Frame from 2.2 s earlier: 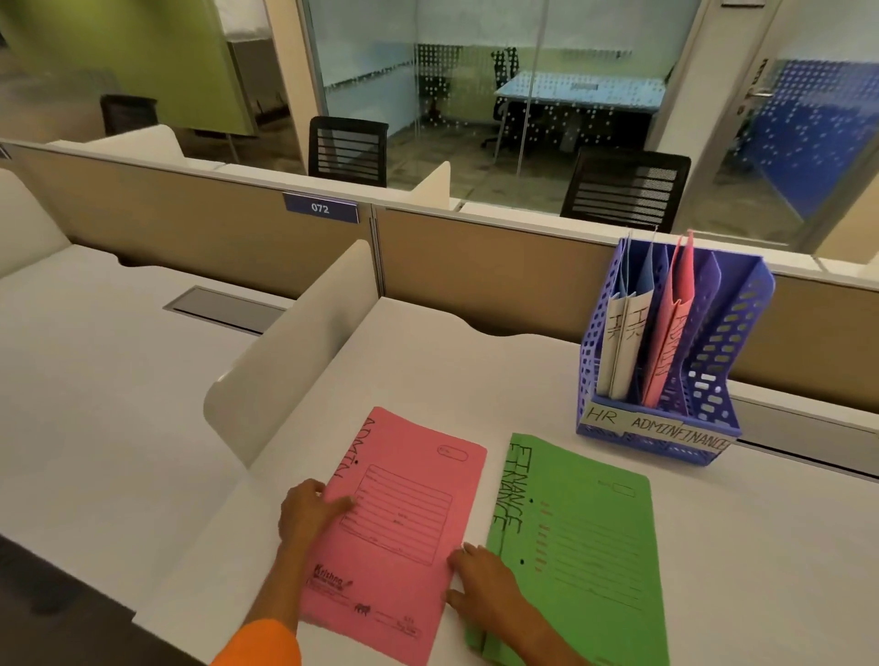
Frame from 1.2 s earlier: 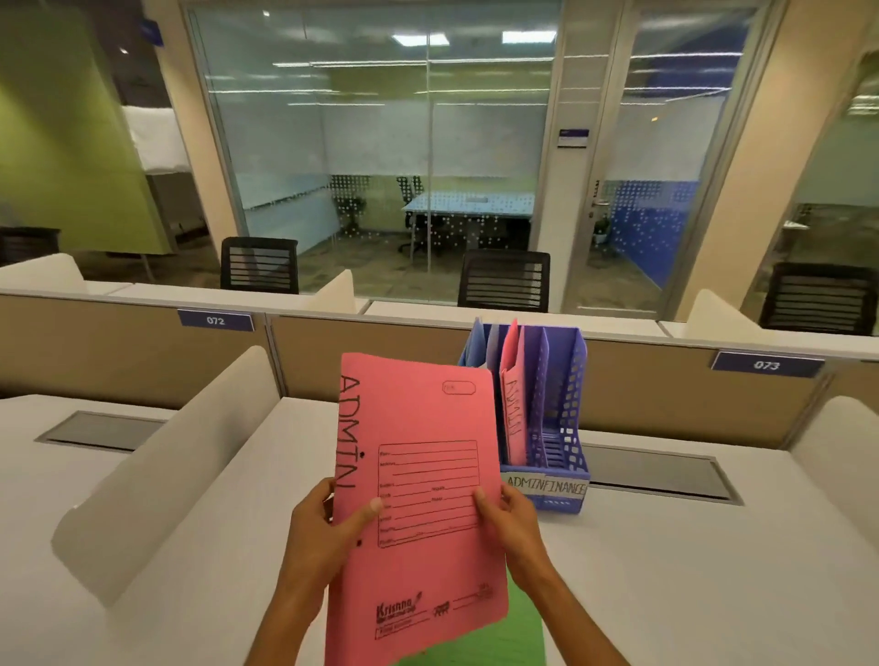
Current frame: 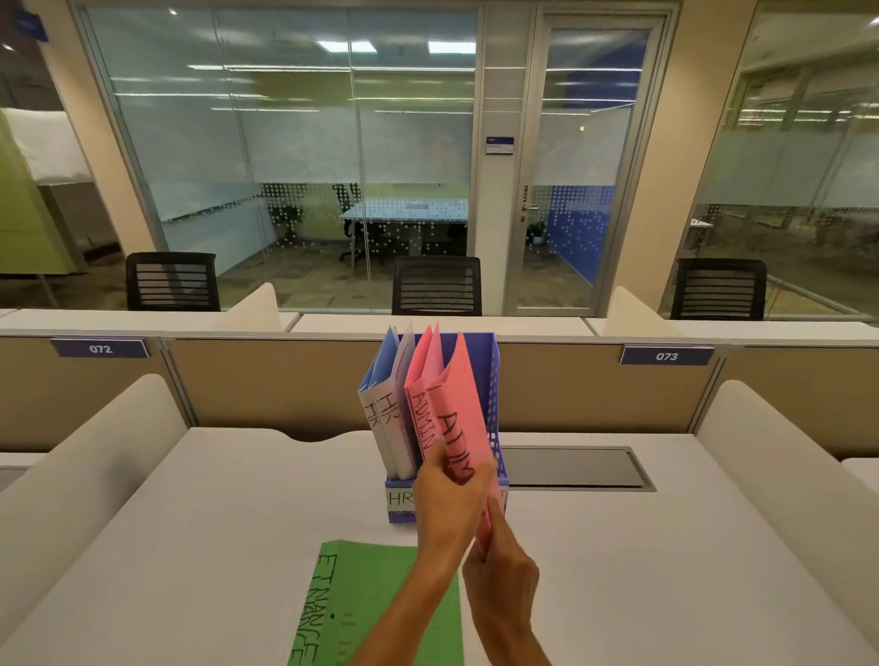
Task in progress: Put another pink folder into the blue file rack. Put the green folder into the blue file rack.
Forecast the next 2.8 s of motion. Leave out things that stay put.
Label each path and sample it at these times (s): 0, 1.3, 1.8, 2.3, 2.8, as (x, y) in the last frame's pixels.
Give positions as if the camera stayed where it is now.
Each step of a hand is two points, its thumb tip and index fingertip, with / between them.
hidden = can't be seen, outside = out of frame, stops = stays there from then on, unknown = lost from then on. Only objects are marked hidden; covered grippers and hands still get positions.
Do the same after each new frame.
pink ADMIN folder: (464, 426) (467, 350) (442, 360) (453, 395) (448, 404)
left hand: (498, 459)/(483, 442) (411, 558)/(420, 497) (411, 559)/(418, 483) stops
right hand: (467, 541)/(486, 495) (456, 402)/(460, 404) (434, 403)/(444, 395) (442, 435)/(453, 426) (433, 464)/(457, 441)

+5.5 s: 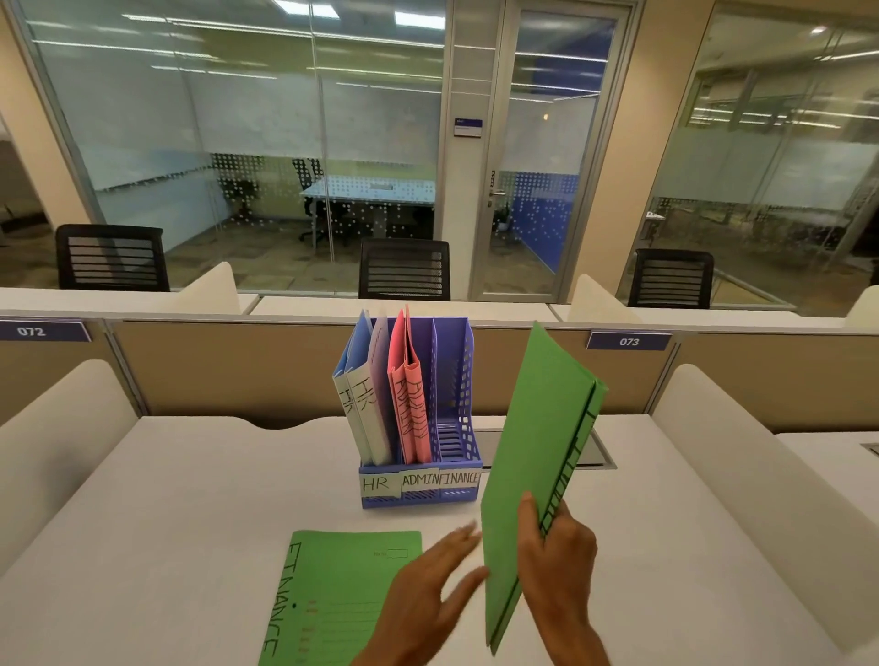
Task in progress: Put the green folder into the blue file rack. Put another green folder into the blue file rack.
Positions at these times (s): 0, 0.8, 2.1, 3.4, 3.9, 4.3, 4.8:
green FINANCE folder: (538, 467) (473, 328) (445, 380) stops
green FINANCE folder: (341, 601) (341, 601) (341, 601) (378, 609) (478, 481) (534, 474) (536, 421)
left hand: (488, 575)/(487, 526) (382, 492)/(361, 475) (379, 501)/(358, 470) (334, 648)/(306, 618) unknown
right hand: (527, 498)/(522, 502) (463, 360)/(460, 362) (432, 431)/(452, 411) (396, 665)/(430, 642) (391, 574)/(450, 516) (533, 518)/(533, 513) (545, 438)/(534, 443)

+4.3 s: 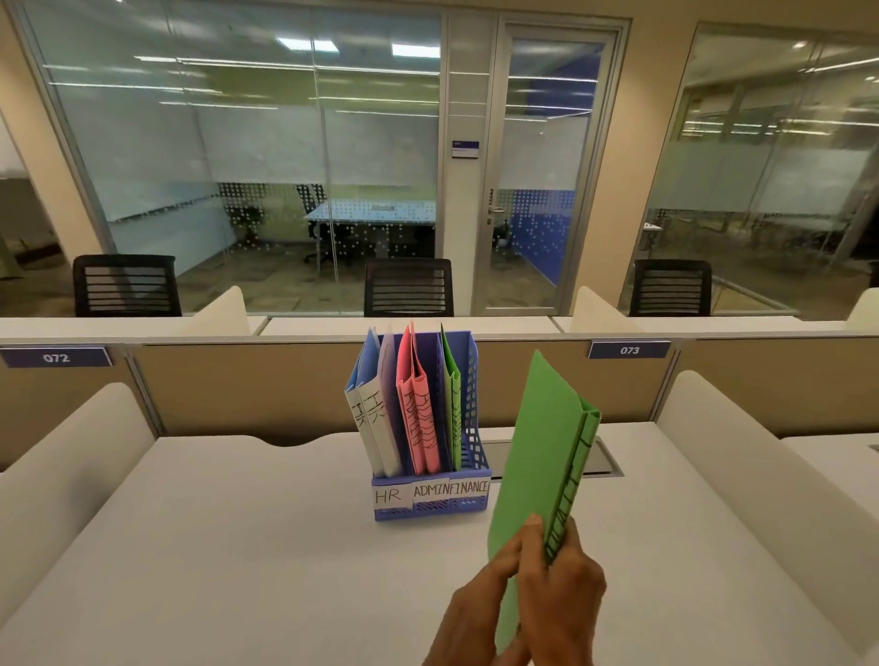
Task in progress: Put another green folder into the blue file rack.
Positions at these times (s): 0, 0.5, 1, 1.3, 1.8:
green FINANCE folder: (541, 481) (541, 425) (497, 358) (480, 352) (462, 388)
right hand: (539, 517)/(539, 512) (547, 440)/(537, 446) (498, 372)/(493, 385) (477, 366)/(473, 375) (460, 407)/(464, 409)

